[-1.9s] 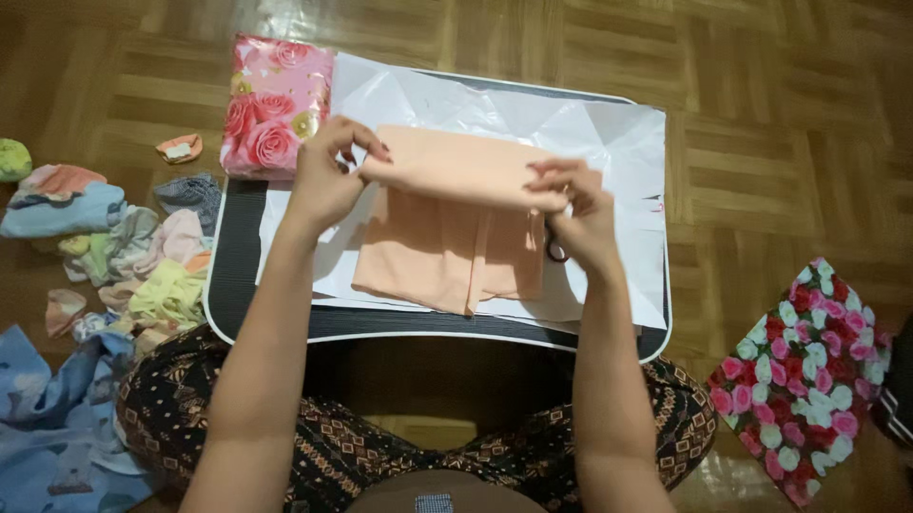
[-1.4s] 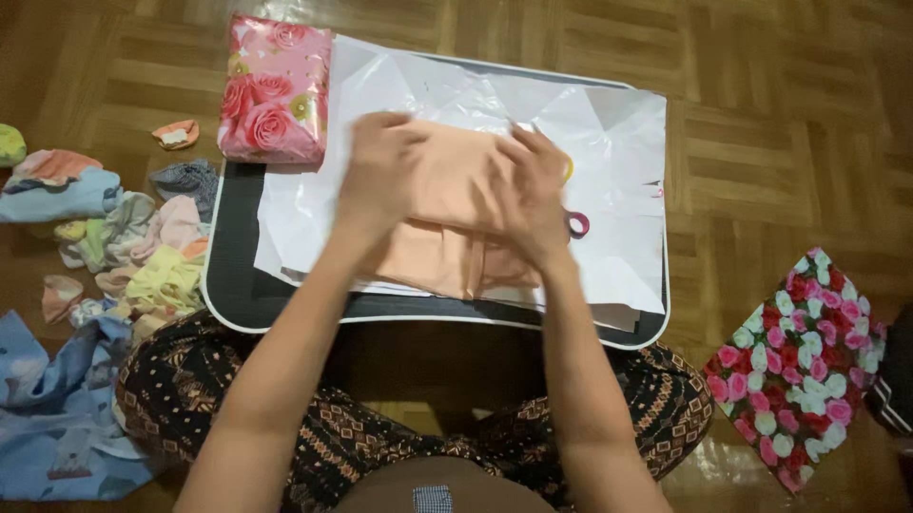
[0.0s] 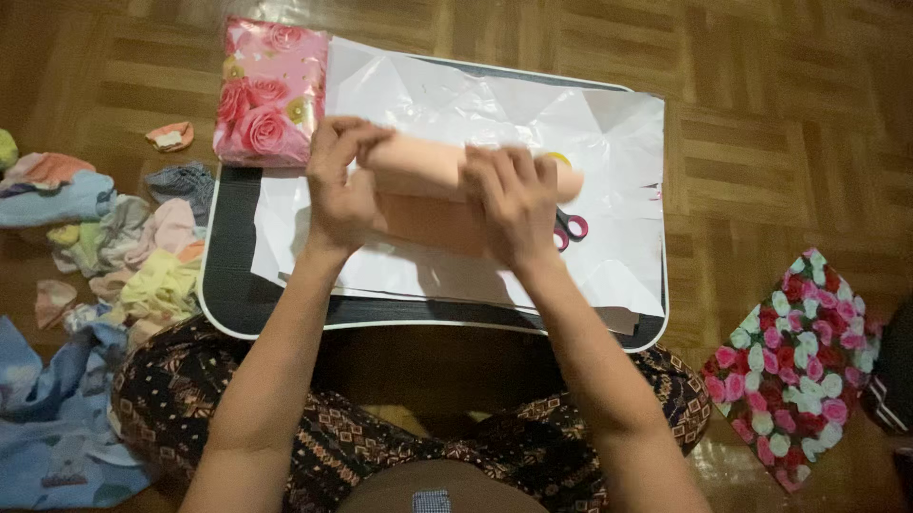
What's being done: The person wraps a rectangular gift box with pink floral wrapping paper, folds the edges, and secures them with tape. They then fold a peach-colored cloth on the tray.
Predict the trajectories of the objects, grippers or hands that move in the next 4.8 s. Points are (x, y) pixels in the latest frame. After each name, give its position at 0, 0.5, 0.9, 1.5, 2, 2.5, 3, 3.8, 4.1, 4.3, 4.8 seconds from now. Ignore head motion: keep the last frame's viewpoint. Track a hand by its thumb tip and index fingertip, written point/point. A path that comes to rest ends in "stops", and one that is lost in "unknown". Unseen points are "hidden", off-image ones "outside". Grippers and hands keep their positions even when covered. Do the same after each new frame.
peach-colored cloth: (454, 188) (461, 237) (457, 242) (464, 217) (413, 171) (414, 174) (412, 176) (408, 178) (403, 168) (438, 156) (457, 178)
left hand: (365, 167)/(383, 130) (440, 211)/(437, 174) (443, 226)/(443, 174) (448, 237)/(424, 166) (436, 187)/(407, 128) (415, 186)/(410, 136) (411, 190)/(405, 141) (406, 174)/(374, 146) (408, 156)/(369, 106) (469, 196)/(463, 141) (404, 168)/(370, 136)
right hand: (466, 178)/(469, 168) (455, 261)/(452, 215) (449, 229)/(455, 185) (481, 197)/(508, 189) (445, 181)/(459, 190) (426, 185)/(437, 145) (425, 188)/(431, 153) (445, 186)/(465, 160) (439, 179)/(432, 163) (499, 152)/(457, 150) (502, 188)/(527, 162)

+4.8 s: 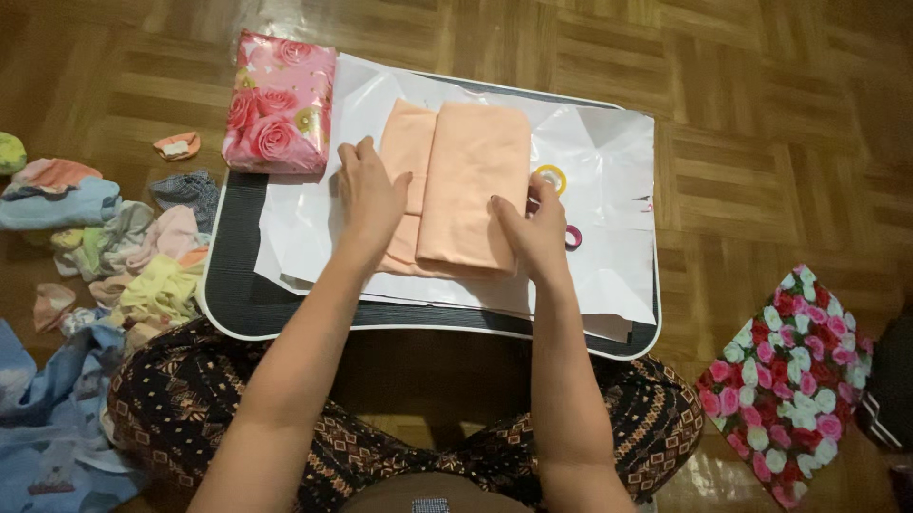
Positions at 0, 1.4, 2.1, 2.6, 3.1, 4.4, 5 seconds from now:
peach-colored cloth: (456, 190) (456, 196) (498, 198) (490, 201) (486, 196) (487, 206) (488, 211)
left hand: (405, 179)/(372, 147) (364, 160)/(371, 138) (347, 156)/(355, 117) (332, 172)/(331, 128) (442, 228)/(455, 205) (357, 226)/(368, 225) (355, 269)/(358, 241)
right hand: (500, 200)/(525, 176) (558, 206)/(579, 186) (671, 216)/(660, 208) (669, 250)/(689, 235) (545, 233)/(542, 217) (640, 295)/(640, 294) (640, 307)/(642, 285)

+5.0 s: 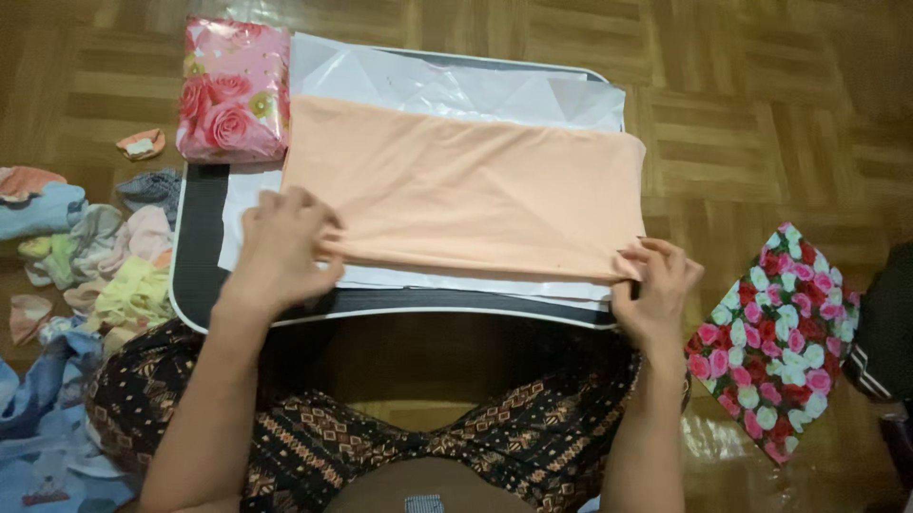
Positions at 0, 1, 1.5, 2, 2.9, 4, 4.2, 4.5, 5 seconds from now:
peach-colored cloth: (464, 192) (467, 169) (464, 177) (462, 179) (456, 182) (537, 187) (539, 190) (541, 183) (455, 186)
left hand: (331, 261)/(331, 232) (297, 158)/(295, 159) (304, 129)/(284, 131) (447, 195)/(442, 146) (310, 179)/(250, 160) (465, 184)/(423, 153) (467, 189)/(427, 151) (464, 179)/(422, 136) (432, 195)/(431, 157)
right hand: (625, 279)/(626, 257) (669, 199)/(665, 193) (635, 163)/(637, 162) (453, 194)/(452, 155) (445, 246)/(465, 174) (520, 203)/(520, 193) (555, 214)/(625, 197) (490, 233)/(505, 160) (417, 213)/(442, 171)

